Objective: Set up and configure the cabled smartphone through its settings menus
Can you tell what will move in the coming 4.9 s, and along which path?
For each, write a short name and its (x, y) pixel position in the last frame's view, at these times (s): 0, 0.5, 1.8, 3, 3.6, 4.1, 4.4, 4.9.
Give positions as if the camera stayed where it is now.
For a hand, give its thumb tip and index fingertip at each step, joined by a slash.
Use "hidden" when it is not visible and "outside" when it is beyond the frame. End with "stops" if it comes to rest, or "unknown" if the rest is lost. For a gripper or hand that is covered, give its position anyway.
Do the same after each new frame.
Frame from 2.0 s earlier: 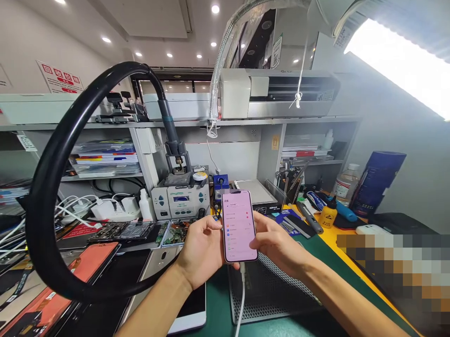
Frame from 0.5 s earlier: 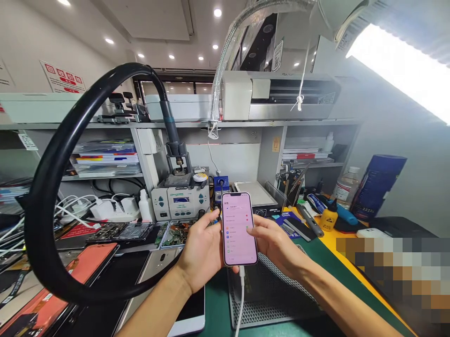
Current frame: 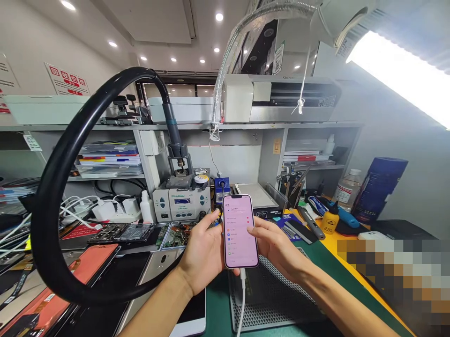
smartphone with pinkish screen and white cable: (240, 231) (240, 231) (241, 232) (241, 232) (242, 233) (245, 237) (246, 238) (237, 228)
left hand: (220, 209)/(248, 217) (219, 208)/(249, 218) (219, 207)/(251, 219) (220, 209)/(252, 219) (221, 210)/(252, 220) (224, 210)/(256, 225) (226, 213)/(257, 228) (214, 205)/(248, 218)
right hand: (246, 227)/(233, 224) (252, 216)/(234, 224) (254, 215)/(235, 226) (252, 216)/(234, 222) (251, 215)/(234, 221) (255, 222)/(249, 201) (248, 228)/(243, 203) (254, 234)/(238, 220)

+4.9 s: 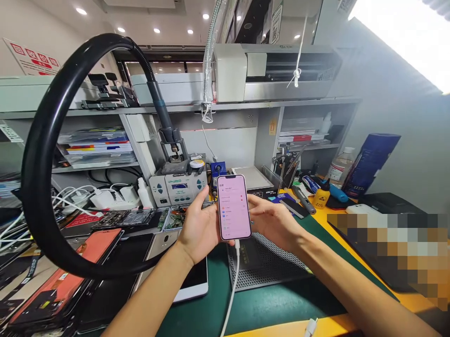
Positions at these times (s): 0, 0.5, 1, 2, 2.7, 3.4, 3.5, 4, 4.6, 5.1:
right hand: (250, 211)/(235, 199) (246, 224)/(231, 202) (246, 211)/(232, 201) (250, 193)/(234, 198) (243, 212)/(234, 203) (241, 215)/(235, 205) (241, 215)/(235, 204) (238, 212)/(236, 204) (248, 197)/(236, 201) (250, 196)/(235, 198)

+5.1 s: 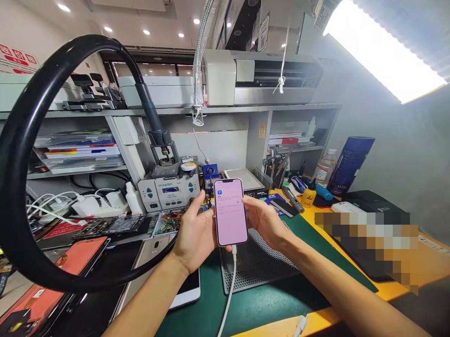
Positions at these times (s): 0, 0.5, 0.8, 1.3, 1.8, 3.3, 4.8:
right hand: (241, 197)/(226, 200) (253, 196)/(249, 180) (252, 202)/(242, 188) (242, 212)/(229, 191) (252, 202)/(247, 181) (239, 226)/(225, 202) (240, 226)/(224, 202)

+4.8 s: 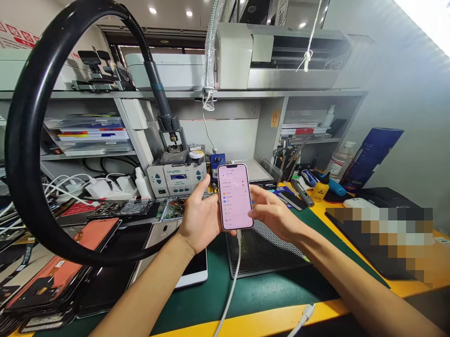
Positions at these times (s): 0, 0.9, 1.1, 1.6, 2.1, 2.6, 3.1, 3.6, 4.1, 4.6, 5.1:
smartphone with pinkish screen and white cable: (236, 197) (238, 198) (238, 199) (238, 198) (237, 198) (238, 198) (238, 198) (241, 202) (243, 205) (244, 205) (236, 196)
left hand: (212, 177)/(246, 185) (214, 178)/(248, 187) (215, 178)/(248, 188) (213, 178)/(248, 187) (212, 177)/(247, 188) (213, 178)/(247, 187) (213, 178)/(249, 188) (218, 179)/(252, 190) (221, 181)/(254, 194) (225, 183)/(255, 195) (211, 177)/(245, 185)
right hand: (250, 215)/(234, 190) (248, 215)/(234, 192) (247, 190)/(236, 191) (246, 207)/(234, 191) (254, 222)/(232, 190) (247, 214)/(234, 190) (250, 196)/(233, 185) (256, 194)/(249, 172) (260, 188)/(258, 167) (246, 200)/(238, 178) (249, 211)/(235, 191)

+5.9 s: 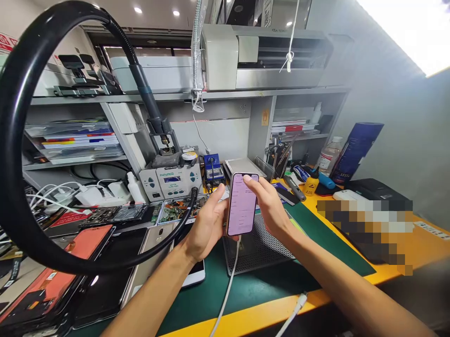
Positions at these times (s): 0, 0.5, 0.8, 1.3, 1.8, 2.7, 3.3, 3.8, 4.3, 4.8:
smartphone with pinkish screen and white cable: (242, 204) (228, 194) (231, 197) (231, 197) (230, 197) (230, 198) (230, 198) (232, 199) (234, 199) (229, 198)
left hand: (224, 186)/(255, 199) (202, 176)/(238, 186) (205, 177)/(240, 187) (206, 178)/(241, 186) (206, 177)/(242, 187) (207, 178)/(240, 187) (207, 178)/(241, 188) (208, 179)/(241, 188) (206, 179)/(240, 191) (206, 180)/(239, 191)
right hand: (245, 177)/(246, 189) (240, 213)/(227, 193) (237, 196)/(227, 188) (236, 204)/(226, 190) (238, 201)/(227, 189) (239, 214)/(226, 191) (238, 212)/(226, 191) (235, 200)/(227, 191) (237, 187)/(228, 189) (240, 220)/(225, 195)

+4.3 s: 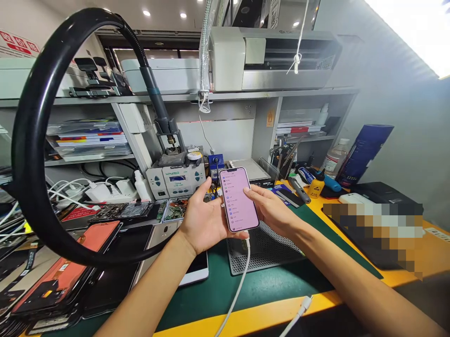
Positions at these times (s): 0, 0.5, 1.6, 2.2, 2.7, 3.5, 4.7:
smartphone with pinkish screen and white cable: (238, 199) (234, 198) (234, 198) (234, 197) (231, 200) (233, 199) (229, 201)
left hand: (211, 179)/(244, 191) (212, 179)/(244, 192) (211, 180)/(245, 193) (212, 179)/(246, 192) (215, 178)/(242, 196) (217, 180)/(243, 196) (220, 181)/(240, 198)
right hand: (242, 188)/(233, 189) (245, 220)/(230, 194) (248, 216)/(231, 194) (250, 221)/(231, 194) (245, 227)/(226, 195) (240, 216)/(228, 194) (245, 220)/(227, 196)

